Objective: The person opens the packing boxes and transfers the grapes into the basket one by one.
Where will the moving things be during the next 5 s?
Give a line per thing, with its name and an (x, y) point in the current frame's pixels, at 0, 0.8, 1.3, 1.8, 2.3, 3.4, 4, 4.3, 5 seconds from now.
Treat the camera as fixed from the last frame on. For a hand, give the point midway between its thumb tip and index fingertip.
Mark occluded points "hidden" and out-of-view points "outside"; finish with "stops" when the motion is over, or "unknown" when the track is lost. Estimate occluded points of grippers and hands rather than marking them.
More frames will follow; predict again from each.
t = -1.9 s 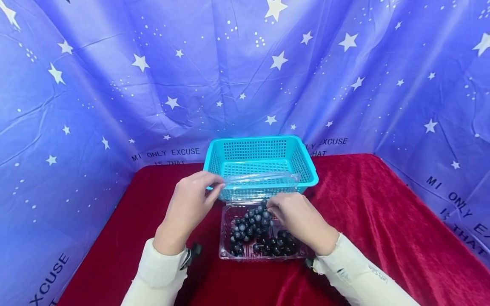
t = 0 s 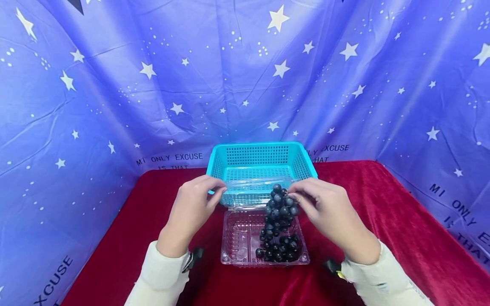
large bunch of dark grapes: (279, 211) (298, 201) (314, 199) (327, 197) (326, 183) (314, 160) (307, 153) (302, 154) (293, 160)
right hand: (296, 196) (319, 184) (336, 176) (348, 172) (346, 158) (329, 134) (320, 127) (315, 131) (305, 140)

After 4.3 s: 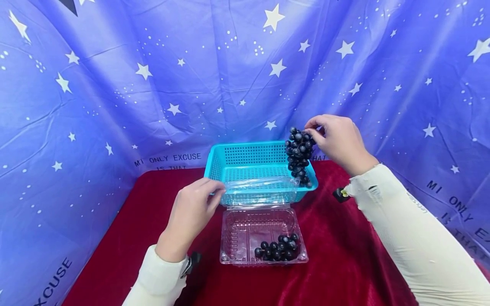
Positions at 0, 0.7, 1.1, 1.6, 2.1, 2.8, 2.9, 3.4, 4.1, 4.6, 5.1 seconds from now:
large bunch of dark grapes: (299, 153) (290, 159) (288, 164) (279, 171) (279, 179) (277, 183) (278, 183) hidden hidden hidden hidden
right hand: (312, 130) (302, 139) (299, 149) (292, 161) (291, 172) (291, 177) (293, 178) (294, 180) stops

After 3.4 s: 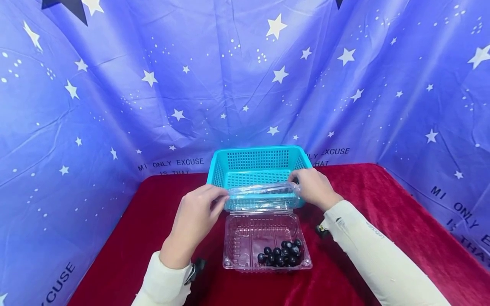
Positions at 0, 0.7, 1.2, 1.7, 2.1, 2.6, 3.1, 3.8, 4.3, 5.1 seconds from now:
right hand: (296, 184) (295, 184) (296, 184) (299, 185) (303, 182) (312, 180) (318, 189) (305, 211) (289, 227) (277, 243)

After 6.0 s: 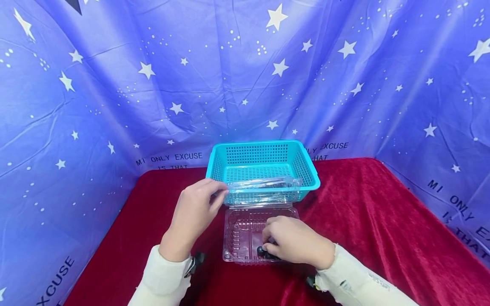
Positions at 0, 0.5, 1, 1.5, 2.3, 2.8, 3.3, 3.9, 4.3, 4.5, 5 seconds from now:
small bunch of dark grapes: (268, 252) (268, 252) (263, 249) (261, 249) (269, 245) (273, 244) (273, 244) (266, 236) stops
right hand: (272, 249) (272, 251) (272, 253) (271, 252) (262, 234) (276, 226) (308, 243) (292, 235) (294, 233) (293, 232) (290, 232)

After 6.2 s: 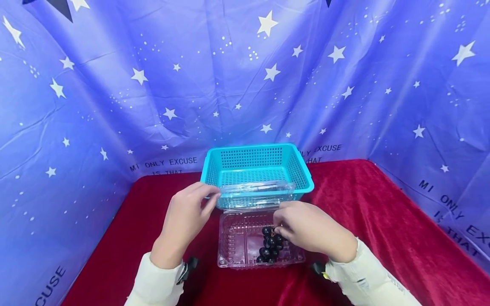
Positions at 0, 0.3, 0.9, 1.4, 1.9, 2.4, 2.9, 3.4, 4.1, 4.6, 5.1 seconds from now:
small bunch of dark grapes: (271, 243) (272, 244) (279, 240) (287, 232) (293, 225) (300, 217) (301, 209) (305, 201) (304, 192) (306, 180) (307, 177)
right hand: (285, 232) (285, 232) (290, 228) (299, 220) (307, 213) (313, 207) (318, 197) (322, 191) (325, 179) (330, 173) (331, 171)

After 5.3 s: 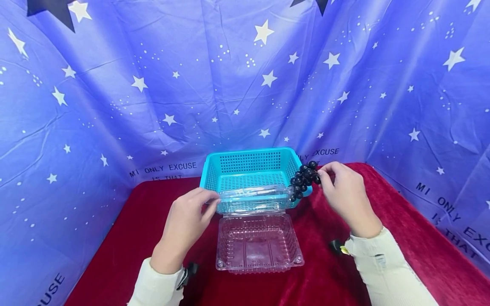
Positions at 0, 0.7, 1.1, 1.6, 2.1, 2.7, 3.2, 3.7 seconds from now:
small bunch of dark grapes: (304, 179) (301, 182) (297, 183) (295, 184) (295, 185) (291, 185) stops
right hand: (328, 173) (321, 176) (315, 181) (312, 185) (311, 185) (306, 188) stops

